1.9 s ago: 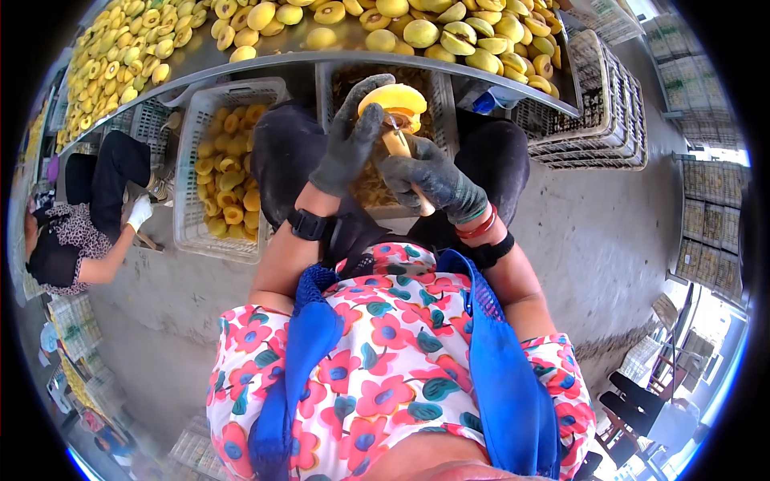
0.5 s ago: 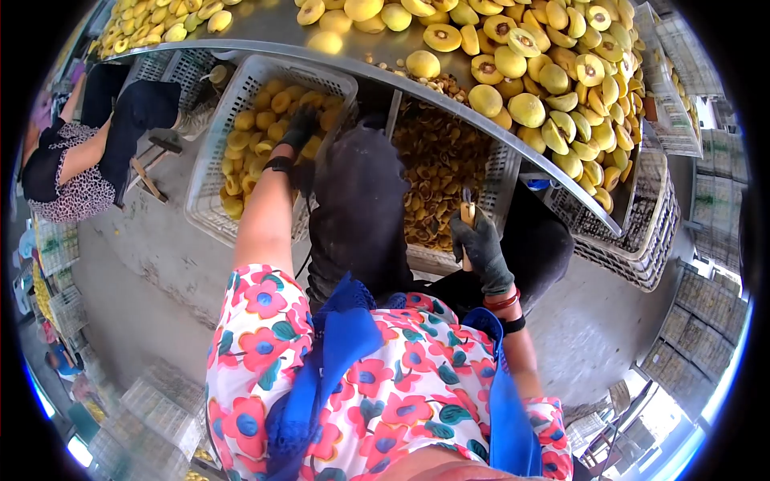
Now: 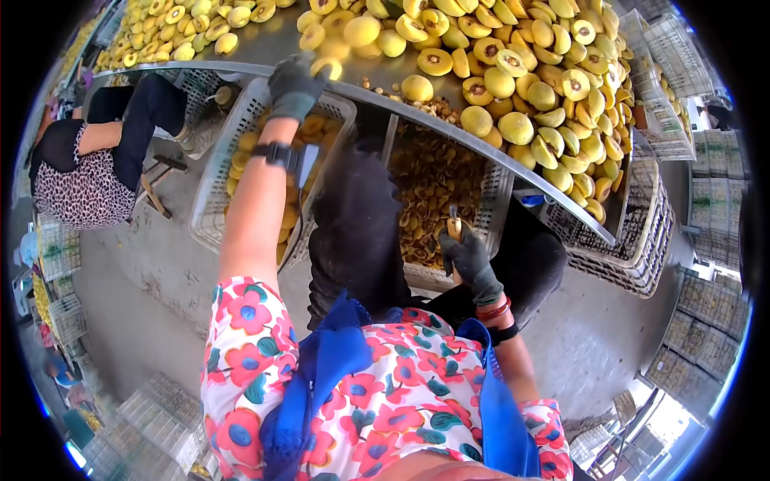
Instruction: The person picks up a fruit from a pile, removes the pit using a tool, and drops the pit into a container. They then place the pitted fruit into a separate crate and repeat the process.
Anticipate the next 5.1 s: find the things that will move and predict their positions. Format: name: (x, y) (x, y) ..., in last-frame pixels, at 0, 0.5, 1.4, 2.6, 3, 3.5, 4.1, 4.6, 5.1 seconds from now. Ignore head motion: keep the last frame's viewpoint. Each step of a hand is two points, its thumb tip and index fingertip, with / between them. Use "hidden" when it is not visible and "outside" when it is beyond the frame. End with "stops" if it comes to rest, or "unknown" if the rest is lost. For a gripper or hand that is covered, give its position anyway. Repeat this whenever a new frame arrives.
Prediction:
wooden-handled pitting knife: (454, 227) (460, 226) (477, 218) (464, 239) (447, 223) (458, 220) (440, 231) (442, 236) (510, 216)
yellow peach half: (326, 69) (373, 68) (456, 176) (462, 177) (328, 106) hidden hidden hidden hidden
yellow peach half: hidden hidden hidden hidden hidden hidden hidden (398, 41) (499, 100)
left hand: (328, 67)/(310, 57) (376, 73)/(380, 54) (477, 200)/(487, 171) (471, 183)/(485, 173) (353, 114)/(342, 95) (327, 36)/(307, 22) (329, 19)/(316, 15) (415, 42)/(398, 26) (509, 116)/(511, 84)
right hand: (442, 236)/(442, 239) (447, 236)/(448, 235) (459, 223)/(460, 216) (447, 258)/(444, 258) (439, 232)/(449, 221) (452, 223)/(459, 219) (432, 241)/(442, 229) (433, 244)/(443, 234) (493, 216)/(509, 208)

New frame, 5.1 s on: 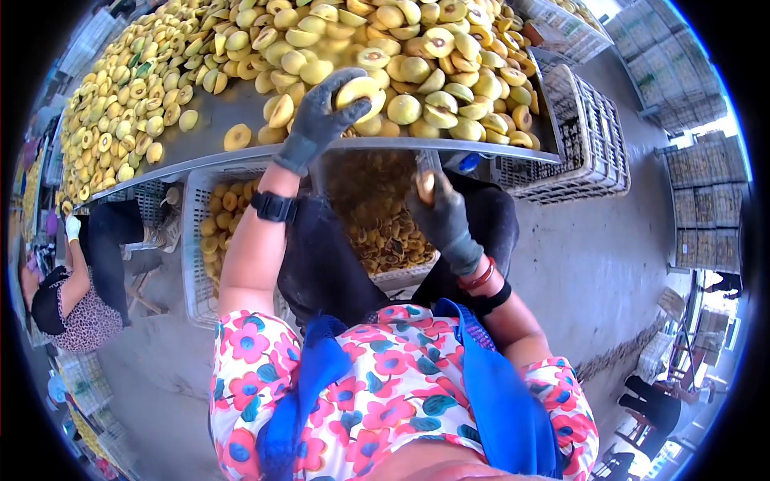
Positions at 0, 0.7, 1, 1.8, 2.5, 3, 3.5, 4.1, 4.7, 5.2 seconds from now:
wooden-handled pitting knife: (426, 186) (450, 195) (410, 210) (405, 214) (406, 227) (397, 245) (381, 229) (381, 203) (415, 208) (434, 210)
yellow peach half: (357, 95) (400, 186) (381, 188) (392, 190) (394, 194) (387, 211) (282, 171) hidden hidden hidden
peach pit with yellow flesh: hidden hidden (380, 191) hidden hidden hidden (373, 207) (379, 193) (414, 199) (431, 202)
left hand: (370, 103)/(362, 76) (410, 182)/(401, 162) (359, 173)/(380, 158) (393, 191)/(391, 166) (402, 192)/(396, 169) (395, 215)/(403, 189) (272, 163)/(266, 151) (286, 39)/(274, 22) (486, 120)/(482, 83) (533, 197)/(539, 160)
right hand: (411, 194)/(421, 180) (423, 197)/(437, 180) (398, 224)/(409, 205) (390, 237)/(387, 218) (390, 250)/(391, 243) (396, 269)/(393, 266) (373, 258)/(373, 251) (383, 204)/(374, 215) (408, 227)/(414, 219) (435, 221)/(424, 220)

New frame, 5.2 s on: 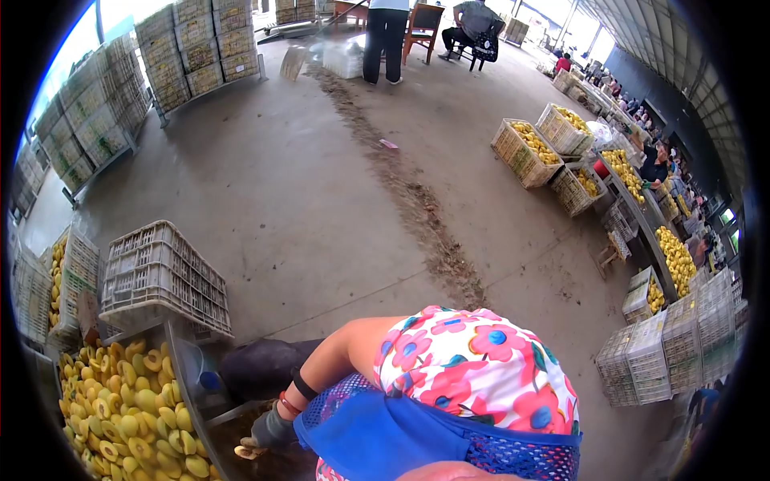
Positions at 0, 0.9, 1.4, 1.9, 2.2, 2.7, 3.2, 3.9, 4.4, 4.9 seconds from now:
wooden-handled pitting knife: (249, 447) (226, 390) (228, 402) (233, 414) (234, 431) outside outside outside stops
large yellow peach half: hidden (214, 447) (242, 438) (234, 442) (237, 462) outside outside outside stops
left hand: (195, 398)/(170, 398) (222, 388)/(197, 389) (230, 397)/(208, 398) (238, 402)/(216, 405) (240, 447)/(221, 454) outside outside outside outside outside
right hand: (254, 448)/(260, 447) (223, 401)/(223, 399) (231, 417)/(228, 413) (240, 435)/(226, 421) (249, 447)/(229, 434) outside outside outside stops

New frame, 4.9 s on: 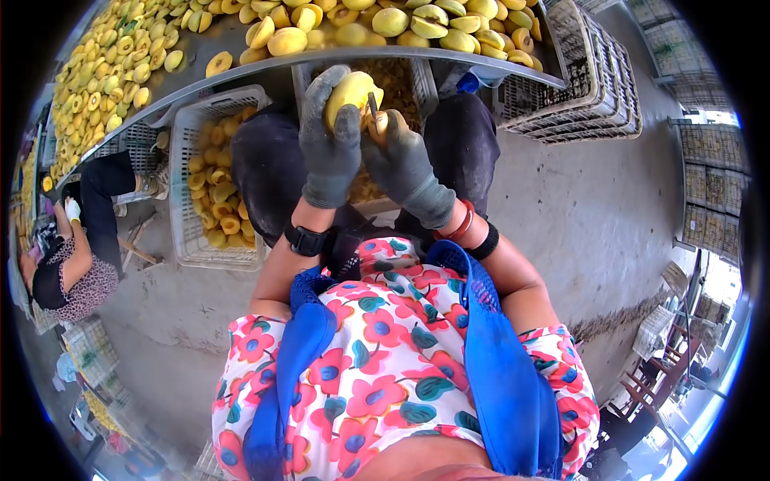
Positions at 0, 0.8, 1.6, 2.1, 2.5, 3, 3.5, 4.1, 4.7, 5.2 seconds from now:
wooden-handled pitting knife: (378, 125) (369, 129) (366, 136) (359, 133) (358, 135) (363, 143) (356, 153) (357, 127) (375, 144) (382, 151)
large yellow peach half: (354, 101) (353, 102) (347, 109) (345, 106) (343, 108) (352, 114) (348, 123) (289, 104) (212, 187) hidden
left hand: (352, 104)/(340, 75) (351, 98)/(340, 76) (346, 102)/(336, 84) (333, 100)/(333, 79) (342, 101)/(331, 82) (346, 108)/(348, 88) (336, 114)/(348, 95) (283, 99)/(257, 83) (193, 178)/(192, 180) (246, 183)/(245, 182)
right hand: (359, 141)/(375, 123) (362, 150)/(358, 130) (356, 162)/(355, 147) (353, 151)/(351, 130) (351, 152)/(348, 135) (353, 165)/(353, 162) (346, 180)/(349, 177) (348, 151)/(348, 152) (365, 156)/(371, 156) (371, 163)/(379, 164)

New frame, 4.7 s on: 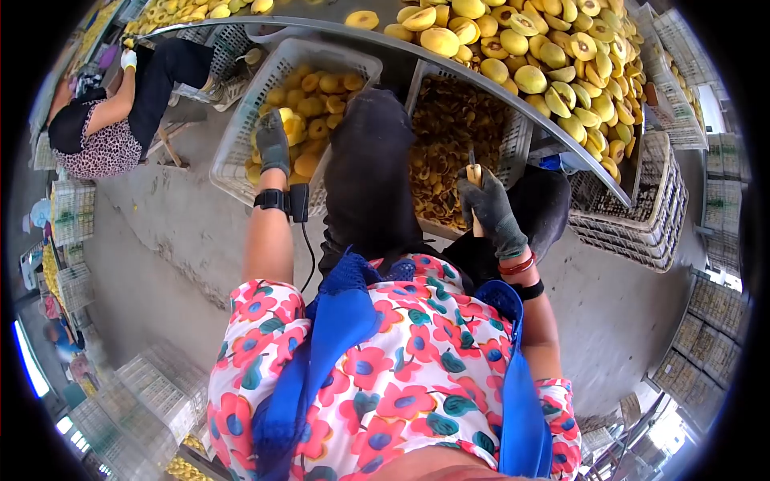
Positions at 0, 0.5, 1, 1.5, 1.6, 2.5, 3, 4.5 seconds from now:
wooden-handled pitting knife: (474, 177) (474, 184) (470, 175) (476, 169) (473, 158) (472, 167) (482, 162) (546, 188)
yellow peach half: (361, 19) (361, 19) (361, 19) (377, 11) (396, 22) (476, 128) hidden hidden
left hand: (278, 107)/(272, 109) (314, 140)/(311, 139) (359, 22)/(343, 11) (382, 17)/(366, 4) (398, 25)/(386, 9) (466, 118)/(474, 101) (387, 39)/(361, 19) (461, 174)/(459, 159)
right hand: (461, 182)/(464, 184) (460, 190)/(465, 194) (459, 182)/(459, 181) (462, 177)/(468, 174) (458, 164)/(470, 157) (457, 186)/(457, 196) (466, 170)/(470, 167) (534, 185)/(531, 179)

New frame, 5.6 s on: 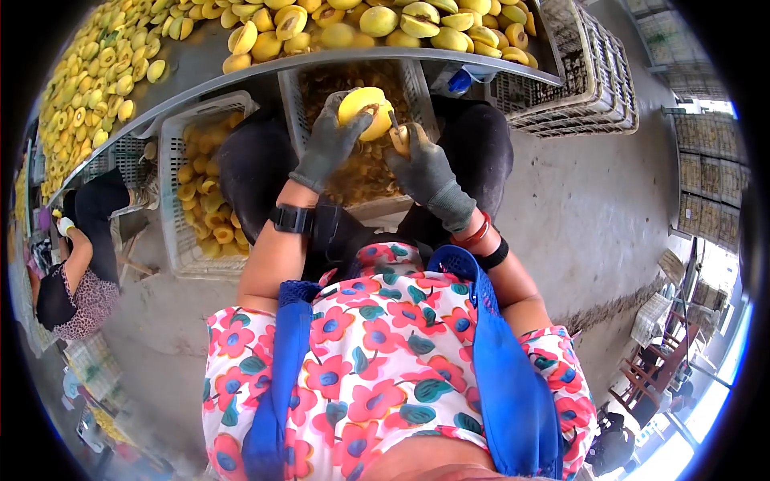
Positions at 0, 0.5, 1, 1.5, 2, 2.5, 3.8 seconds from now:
wooden-handled pitting knife: (399, 139) (389, 142) (379, 136) (373, 152) (365, 166) (380, 152) (368, 123)
yellow peach half: (365, 113) (361, 120) (354, 115) (354, 119) (355, 127) (174, 138) hidden
yellow peach half: (242, 38) (242, 38) (242, 38) (242, 38) (242, 38) (242, 38) (341, 95)
left hand: (372, 113)/(363, 95) (360, 121)/(352, 94) (352, 115)/(347, 95) (354, 116)/(349, 95) (344, 123)/(355, 103) (177, 124)/(165, 124) (342, 91)/(334, 70)
right hand: (389, 152)/(401, 133) (374, 157)/(388, 140) (366, 158)/(377, 143) (361, 177)/(358, 165) (367, 193)/(372, 197) (373, 169)/(375, 166) (357, 136)/(370, 117)

